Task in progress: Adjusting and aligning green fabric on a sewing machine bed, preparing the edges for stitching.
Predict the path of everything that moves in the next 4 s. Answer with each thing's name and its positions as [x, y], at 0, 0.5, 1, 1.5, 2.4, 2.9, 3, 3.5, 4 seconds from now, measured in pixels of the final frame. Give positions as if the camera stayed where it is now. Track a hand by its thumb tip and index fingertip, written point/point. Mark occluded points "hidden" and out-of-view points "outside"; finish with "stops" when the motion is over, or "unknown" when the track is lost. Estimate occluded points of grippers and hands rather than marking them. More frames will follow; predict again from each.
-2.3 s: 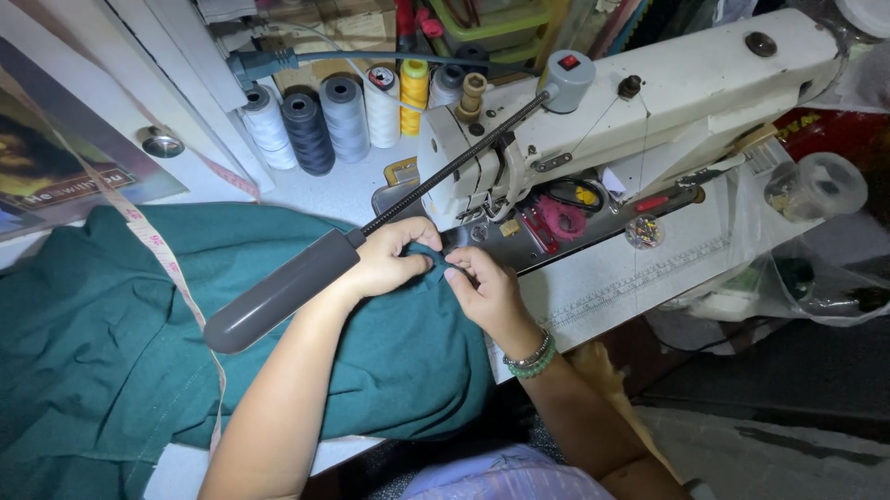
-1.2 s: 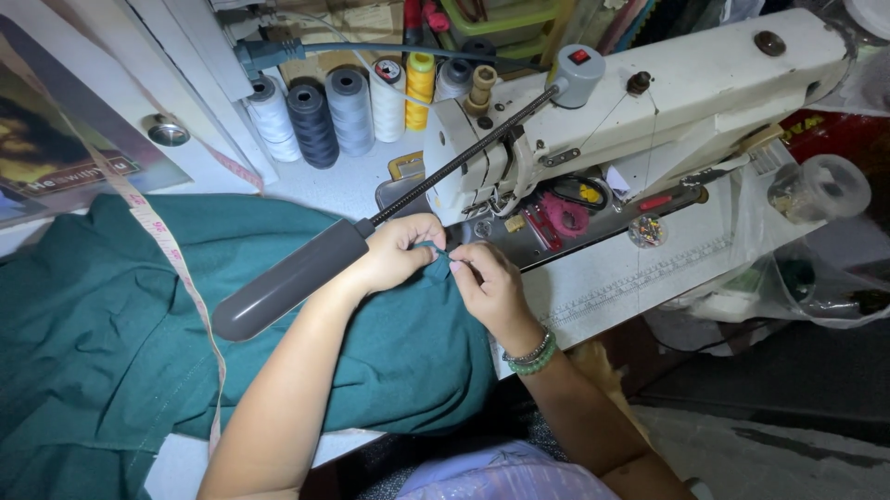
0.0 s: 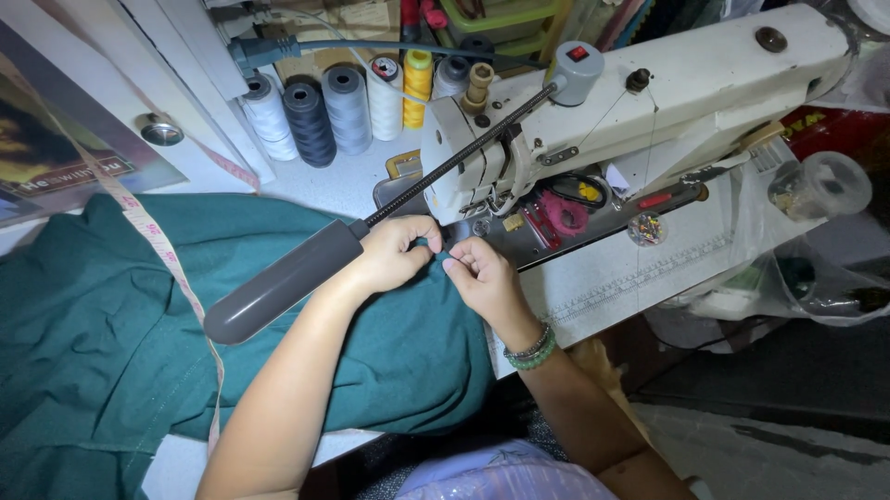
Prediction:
left hand: [432, 248]/[438, 246] [436, 248]/[442, 242] [434, 251]/[443, 234] [418, 237]/[420, 222] [426, 262]/[430, 248] [420, 258]/[439, 231] [424, 262]/[436, 245] [443, 265]/[436, 250] [423, 251]/[424, 230]
right hand: [452, 263]/[454, 259] [451, 280]/[452, 252] [454, 268]/[454, 252] [449, 312]/[437, 291] [459, 326]/[442, 312] [446, 287]/[449, 254] [461, 275]/[456, 253] [460, 278]/[451, 255] [459, 284]/[442, 269]

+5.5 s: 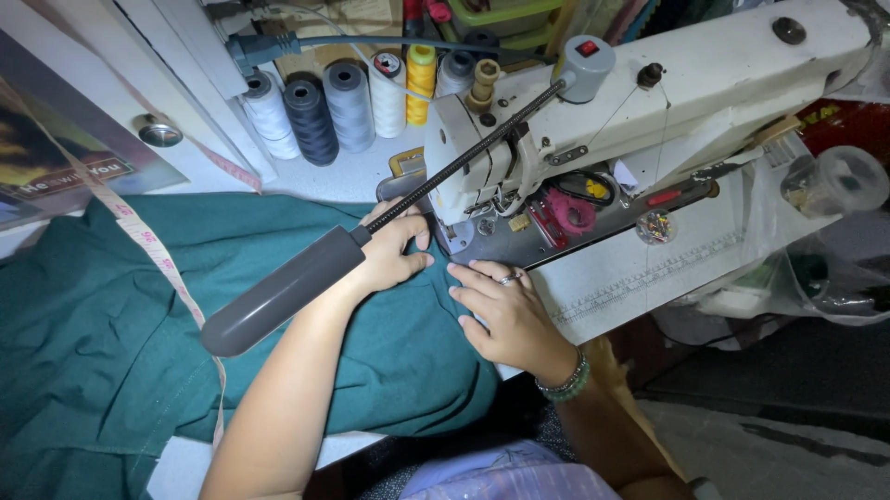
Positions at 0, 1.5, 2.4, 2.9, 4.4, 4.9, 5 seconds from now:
left hand: [428, 257]/[422, 246] [426, 246]/[429, 224] [437, 272]/[437, 253] [436, 271]/[439, 252] [433, 270]/[432, 259] [428, 272]/[429, 256] [426, 271]/[428, 242]
right hand: [462, 320]/[453, 295] [468, 309]/[442, 279] [480, 342]/[468, 312] [484, 378]/[488, 377] [470, 305]/[453, 259] stops

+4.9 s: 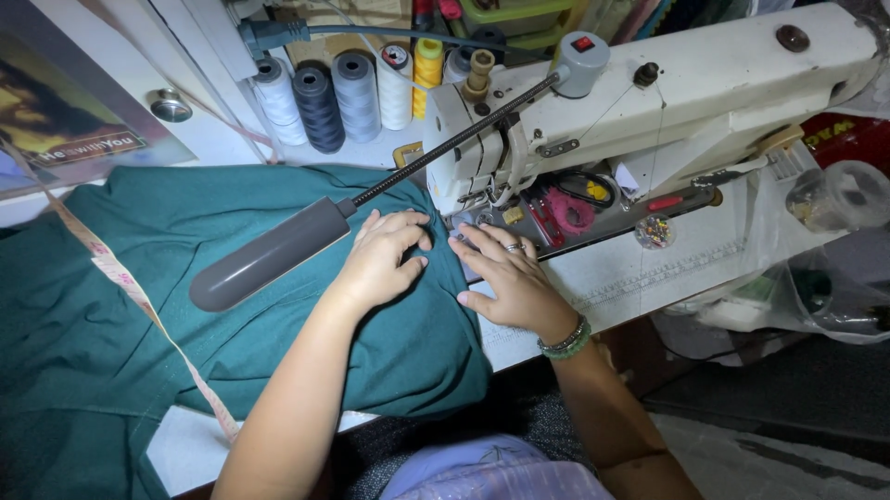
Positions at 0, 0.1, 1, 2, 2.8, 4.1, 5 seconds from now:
left hand: [425, 262]/[426, 247] [423, 262]/[426, 233] [420, 257]/[423, 244] [425, 262]/[420, 246] [422, 261]/[421, 246] [396, 277]/[405, 254] [392, 289]/[401, 260]

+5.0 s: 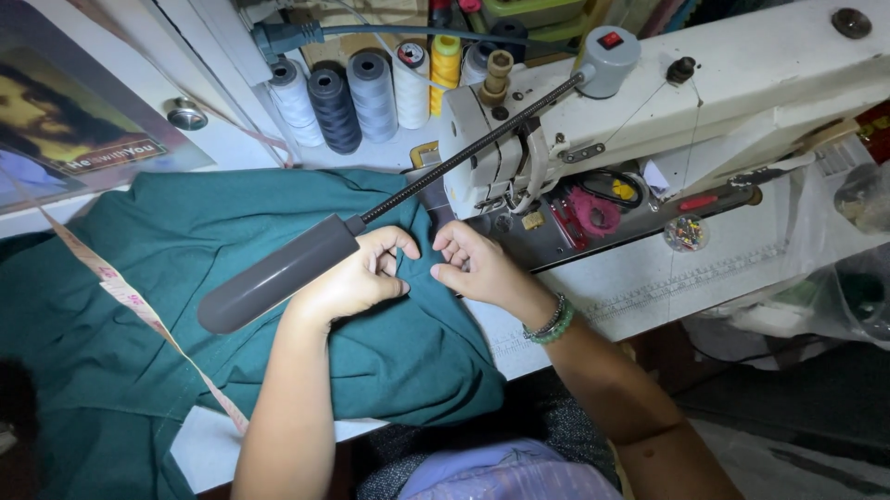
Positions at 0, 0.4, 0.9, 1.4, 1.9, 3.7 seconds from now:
green fabric garment: [264, 328] [266, 318] [267, 316] [266, 317] [265, 316] [243, 311]
pale pink measuring tape: [114, 281] [114, 281] [114, 281] [114, 281] [114, 281] outside
left hand: [405, 289]/[415, 260] [433, 270]/[448, 245] [421, 265]/[437, 222] [419, 266]/[425, 234] [416, 260]/[422, 247] outside
right hand: [438, 270]/[437, 246] [472, 265]/[462, 248] [472, 275]/[461, 264] [474, 276]/[451, 267] [476, 282]/[448, 265] [454, 294]/[450, 248]

